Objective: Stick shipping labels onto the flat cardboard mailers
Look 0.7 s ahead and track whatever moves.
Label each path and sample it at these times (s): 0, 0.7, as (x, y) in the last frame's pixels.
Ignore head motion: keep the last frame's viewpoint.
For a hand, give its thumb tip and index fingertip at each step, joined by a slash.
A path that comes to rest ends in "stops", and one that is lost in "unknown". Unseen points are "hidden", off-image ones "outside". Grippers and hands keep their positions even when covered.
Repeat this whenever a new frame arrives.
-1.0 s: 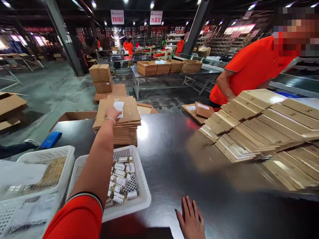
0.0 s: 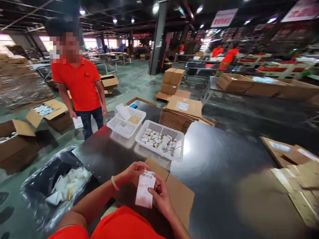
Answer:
left hand: (149, 171)/(149, 171) (142, 206)/(144, 199)
right hand: (148, 186)/(152, 176) (181, 175)/(184, 181)

